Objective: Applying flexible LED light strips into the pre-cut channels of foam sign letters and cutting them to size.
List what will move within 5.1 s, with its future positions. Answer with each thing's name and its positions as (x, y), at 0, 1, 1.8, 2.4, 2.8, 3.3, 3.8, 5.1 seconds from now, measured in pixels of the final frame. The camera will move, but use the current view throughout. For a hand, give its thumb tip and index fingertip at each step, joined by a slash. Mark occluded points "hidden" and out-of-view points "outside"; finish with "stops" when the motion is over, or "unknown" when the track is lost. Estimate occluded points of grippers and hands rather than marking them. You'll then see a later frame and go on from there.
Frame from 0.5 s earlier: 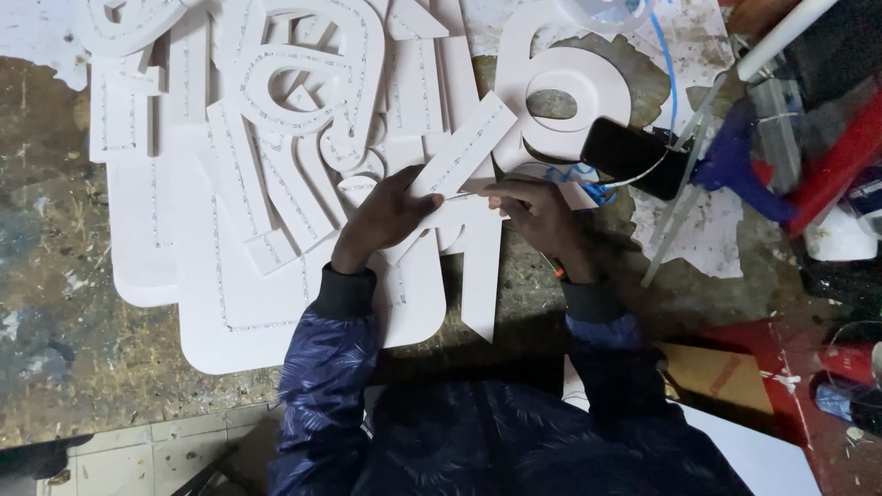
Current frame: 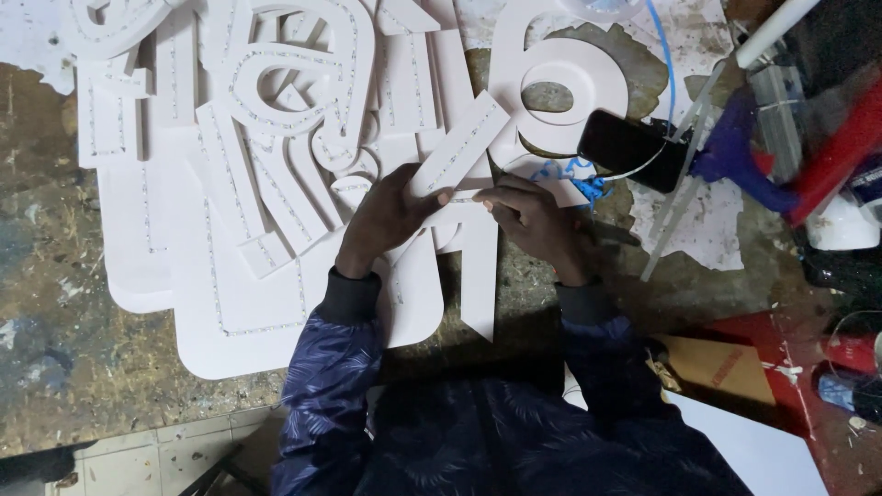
white foam letter K: (436, 212) (427, 209) (426, 210) (428, 210) (428, 212) (429, 211) (429, 211) (399, 222)
short flexible LED strip: (466, 196) (468, 193) (469, 191) (470, 194) (467, 200) (465, 204) (465, 203) (483, 198)
left hand: (451, 195)/(432, 170) (434, 201)/(403, 177) (439, 198)/(406, 172) (443, 193)/(413, 168) (438, 198)/(410, 175) (437, 200)/(410, 175) (431, 206)/(406, 170) (468, 219)/(466, 193)
right hand: (490, 202)/(473, 198) (503, 190)/(497, 180) (511, 195)/(498, 193) (513, 198)/(495, 195) (512, 201)/(491, 199) (505, 204)/(491, 200) (506, 203)/(493, 208) (508, 196)/(497, 199)

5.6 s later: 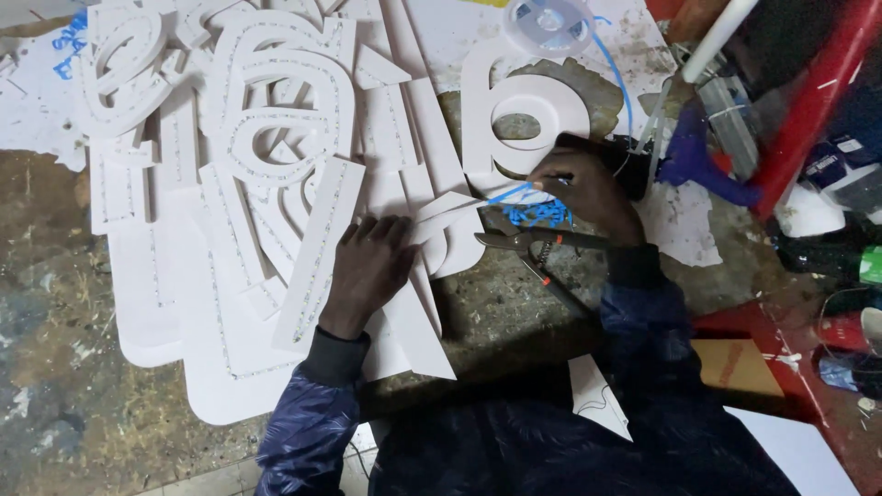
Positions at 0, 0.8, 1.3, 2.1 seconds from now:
right hand: (530, 185)/(529, 182) (480, 208)/(466, 208) (489, 198)/(477, 194) (484, 199)/(475, 198)

